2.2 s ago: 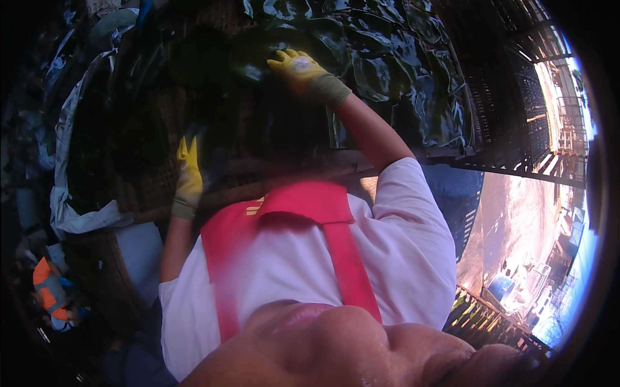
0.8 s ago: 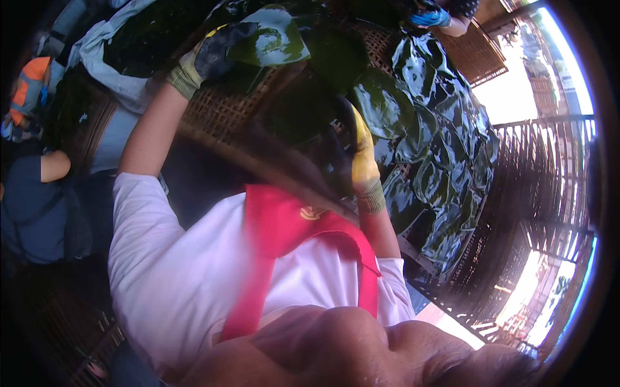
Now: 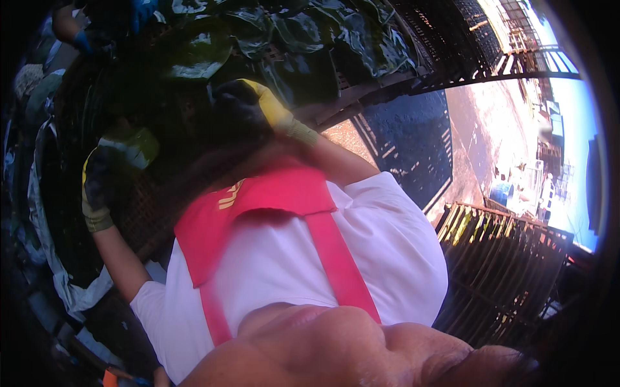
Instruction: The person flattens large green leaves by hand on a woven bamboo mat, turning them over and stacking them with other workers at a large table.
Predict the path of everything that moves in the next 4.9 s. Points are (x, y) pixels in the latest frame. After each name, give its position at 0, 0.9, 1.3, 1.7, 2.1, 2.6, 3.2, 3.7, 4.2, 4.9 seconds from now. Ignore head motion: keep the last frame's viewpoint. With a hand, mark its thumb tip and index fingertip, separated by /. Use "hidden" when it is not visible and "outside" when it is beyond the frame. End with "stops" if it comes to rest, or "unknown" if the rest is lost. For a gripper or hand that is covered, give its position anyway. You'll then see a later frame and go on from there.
woven bamboo tray covered with leaves: (199, 73) (273, 36) (298, 27) (347, 24) (353, 23) (439, 100) (518, 152) (566, 162) (579, 180) (583, 130)
left hand: (98, 168)/(105, 152) (195, 164)/(203, 154) (253, 155)/(261, 145) (249, 129)/(259, 120) (252, 134)/(252, 124) (308, 194)/(297, 181) (424, 186)/(422, 170) (526, 188)/(541, 185) (561, 195)/(567, 185) unknown
right hand: (227, 98)/(220, 89) (391, 71)/(379, 66) (385, 76)/(383, 73) (402, 84)/(401, 79) (409, 89)/(406, 79) (468, 139)/(467, 131) (525, 170)/(522, 163) (564, 164)/(567, 156) (569, 137)/(572, 131) (569, 128)/(574, 125)

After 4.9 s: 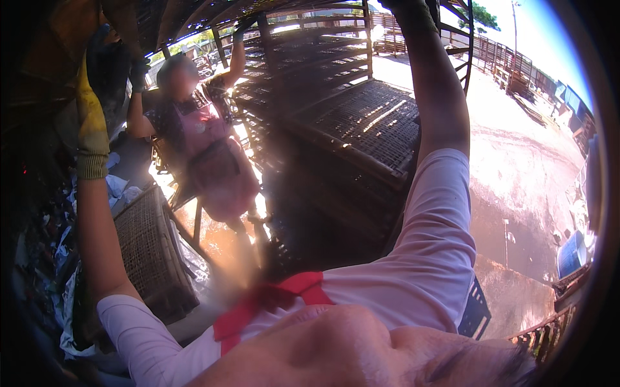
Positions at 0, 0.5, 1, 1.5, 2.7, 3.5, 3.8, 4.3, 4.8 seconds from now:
woven bamboo tray covered with leaves: (184, 15) (301, 1) hidden hidden hidden hidden hidden hidden hidden
large pointed dark green leaf: hidden hidden hidden hidden (85, 296) (85, 296) (83, 299) (98, 301) (122, 278)
left hand: (91, 73)/(94, 54) outside (356, 88)/(368, 73) (224, 311)/(218, 304) (102, 329)/(98, 324) (87, 311)/(87, 308) (71, 313)/(71, 307) (82, 297)/(85, 295) (94, 278)/(100, 273)
right hand: (354, 2)/outside (420, 59)/(417, 41) (397, 170)/(388, 166) (279, 253)/(277, 255) (131, 265)/(128, 258) (115, 295)/(110, 290) (105, 294)/(100, 290) (82, 281)/(83, 282) (108, 260)/(107, 260)

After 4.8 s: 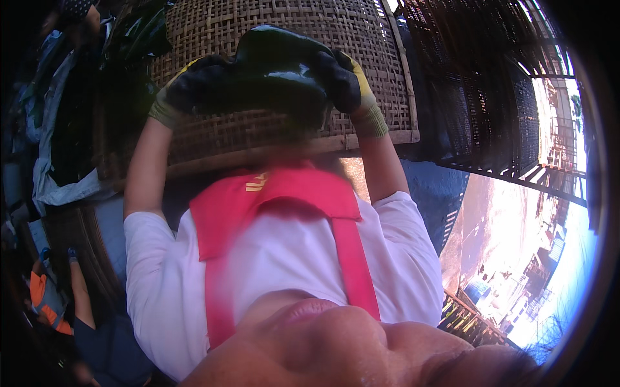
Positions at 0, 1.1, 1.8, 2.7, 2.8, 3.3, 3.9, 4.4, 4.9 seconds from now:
large pointed dark green leaf: (274, 75) (281, 89) (269, 91) (236, 54) (238, 58) (213, 33) (270, 54) (374, 80) (377, 73)
left hand: (210, 72)/(229, 60) (255, 47)/(259, 35) (259, 35)/(279, 42) (229, 21)/(244, 4) (233, 20)/outside outside outside (368, 31)/(376, 31) (367, 24)/(374, 16)
right hand: (328, 56)/(316, 51) (330, 85)/(328, 70) (312, 88)/(304, 80) (271, 40)/(265, 31) (260, 33)/(253, 25) (298, 54)/(296, 40) (324, 79)/(316, 60) (419, 114)/(419, 108) (411, 112)/(426, 104)

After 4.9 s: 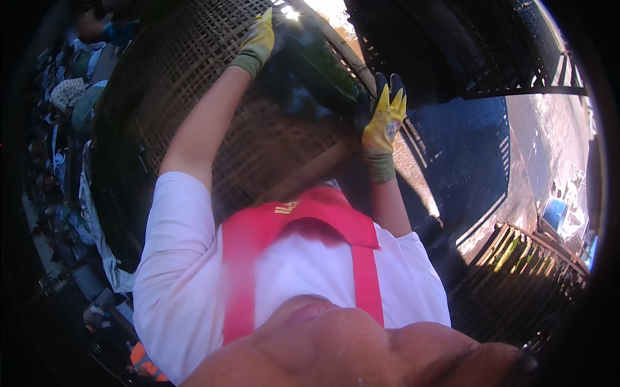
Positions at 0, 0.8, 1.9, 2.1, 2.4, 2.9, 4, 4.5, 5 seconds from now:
small notched green leaf: hidden (138, 145) (204, 150) (208, 146) (210, 131) (252, 15) (225, 35) stops
broad dark green leaf: hidden hidden hidden hidden hidden hidden (128, 160) (174, 175) (188, 163)
left hand: (268, 24)/(270, 9) (132, 151)/(126, 135) (174, 173)/(176, 155) (197, 158)/(209, 141) (187, 147)/(200, 117) (223, 29)/(234, 19) (116, 168)/(107, 161) (197, 205)/(193, 188) (174, 135)/(176, 110)
right hand: (371, 97)/(384, 77) (216, 146)/(195, 135) (220, 144)/(214, 136) (219, 143)/(210, 133) (268, 110)/(270, 82) (284, 3)/outside (165, 159)/(153, 149) (205, 146)/(201, 142) (212, 147)/(203, 141)

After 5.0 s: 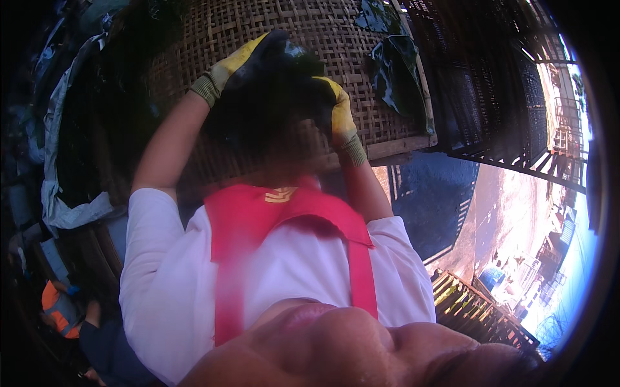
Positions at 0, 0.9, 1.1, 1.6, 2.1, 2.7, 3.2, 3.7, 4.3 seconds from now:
broad dark green leaf: (271, 92) (277, 118) (287, 116) (315, 124) (342, 130) (342, 108) (355, 106) (356, 109) (368, 103)
left hand: (275, 57)/(287, 37) (265, 93)/(283, 66) (286, 93)/(301, 78) (243, 98)/(275, 67) (309, 115)/(333, 114) (348, 71)/(354, 64) (339, 61)/(347, 54) (210, 116)/(194, 94) (154, 125)/(150, 110)
right hand: (319, 89)/(310, 79) (308, 104)/(308, 97) (322, 103)/(327, 95) (341, 133)/(336, 109) (394, 133)/(370, 109) (357, 153)/(359, 139) (377, 155)/(381, 132) (351, 138)/(351, 119) (266, 143)/(253, 133)

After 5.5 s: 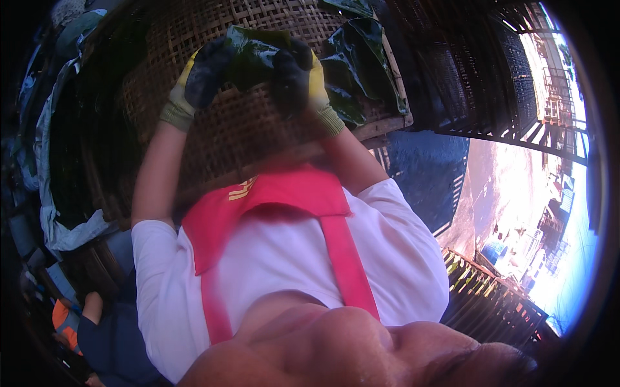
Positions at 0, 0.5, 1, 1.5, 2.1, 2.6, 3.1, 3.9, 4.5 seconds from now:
small rounded green leaf: (254, 56) (292, 52) stops
squarish dark green leaf: hidden hidden (125, 144) (114, 146) (159, 159) (182, 126) (176, 114) (231, 129) (199, 141)
triangular dark green leaf: hidden hidden hidden hidden hidden hidden hidden (114, 147) (127, 133)
left hand: (223, 52)/(232, 37) (236, 68)/(240, 50) (109, 132)/(90, 133) (143, 153)/(139, 134) (134, 148)/(121, 125) (153, 129)/(156, 106) (147, 135)/(151, 113) (189, 129)/(184, 115) (121, 135)/(120, 132)
right hand: (286, 52)/(282, 42) (291, 92)/(299, 66) (208, 119)/(199, 101) (153, 136)/(148, 129) (164, 143)/(157, 140) (174, 93)/(165, 92) (216, 100)/(193, 93) (278, 112)/(275, 87) (202, 126)/(195, 95)

